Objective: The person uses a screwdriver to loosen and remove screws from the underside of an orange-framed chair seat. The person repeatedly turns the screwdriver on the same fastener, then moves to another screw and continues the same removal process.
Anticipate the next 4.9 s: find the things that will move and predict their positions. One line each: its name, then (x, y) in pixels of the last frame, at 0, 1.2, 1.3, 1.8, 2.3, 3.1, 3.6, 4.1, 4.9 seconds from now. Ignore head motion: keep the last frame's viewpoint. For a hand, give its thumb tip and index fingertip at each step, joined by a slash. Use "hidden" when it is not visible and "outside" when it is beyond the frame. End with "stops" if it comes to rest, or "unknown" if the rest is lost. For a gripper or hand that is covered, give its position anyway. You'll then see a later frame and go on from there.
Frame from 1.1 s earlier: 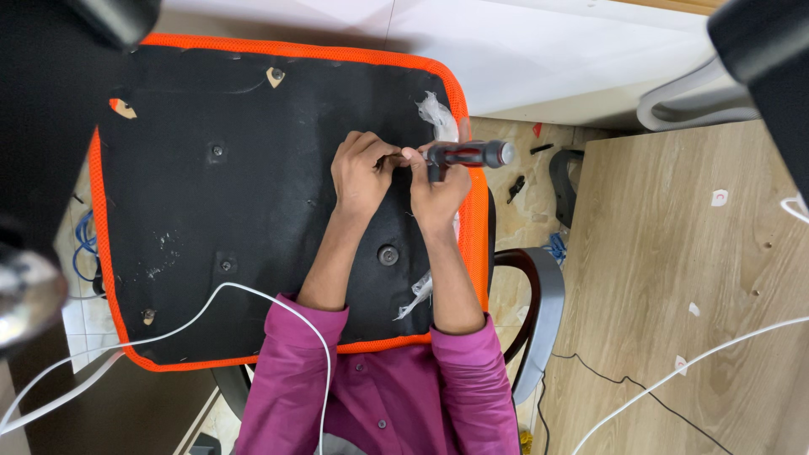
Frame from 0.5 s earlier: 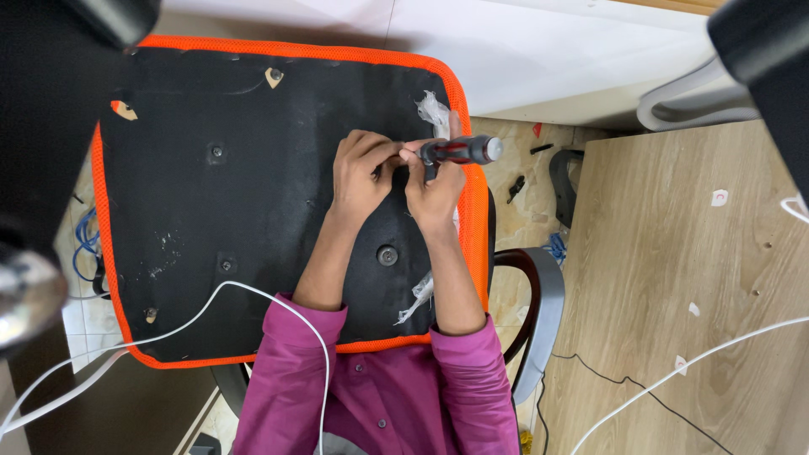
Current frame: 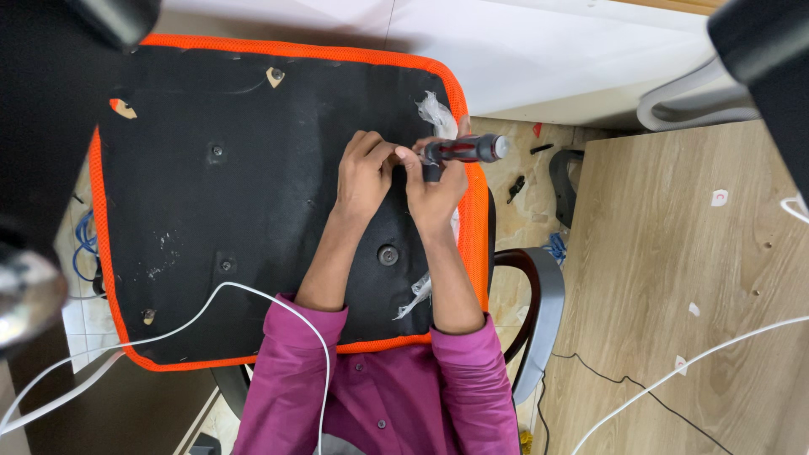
left hand: (387, 153)/(395, 150) (390, 155)/(386, 157) (391, 156)/(387, 156) (396, 157)/(397, 147) stops
right hand: (409, 150)/(464, 119) (404, 151)/(456, 119) (403, 151)/(438, 125) (412, 153)/(439, 121) (410, 151)/(431, 131) (409, 150)/(412, 142) (415, 151)/(449, 123) stops

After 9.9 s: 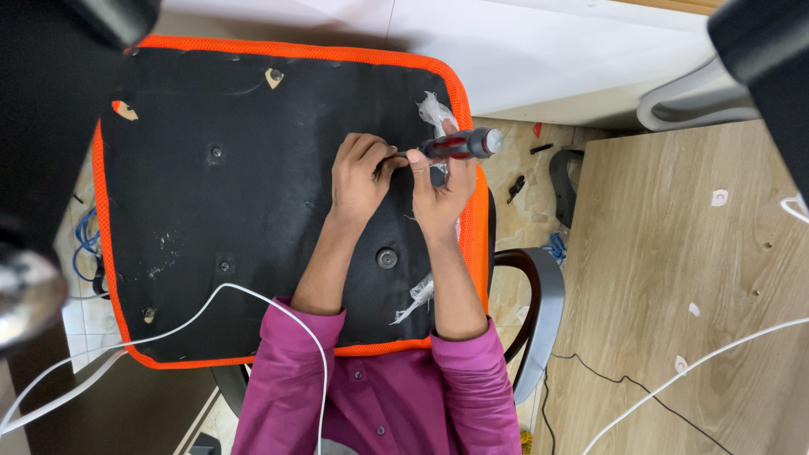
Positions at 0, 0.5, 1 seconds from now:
black and red screwdriver: (451, 147) (455, 148) (440, 164)
right hand: (410, 152)/(445, 127) (410, 154)/(439, 135) (406, 160)/(422, 135)

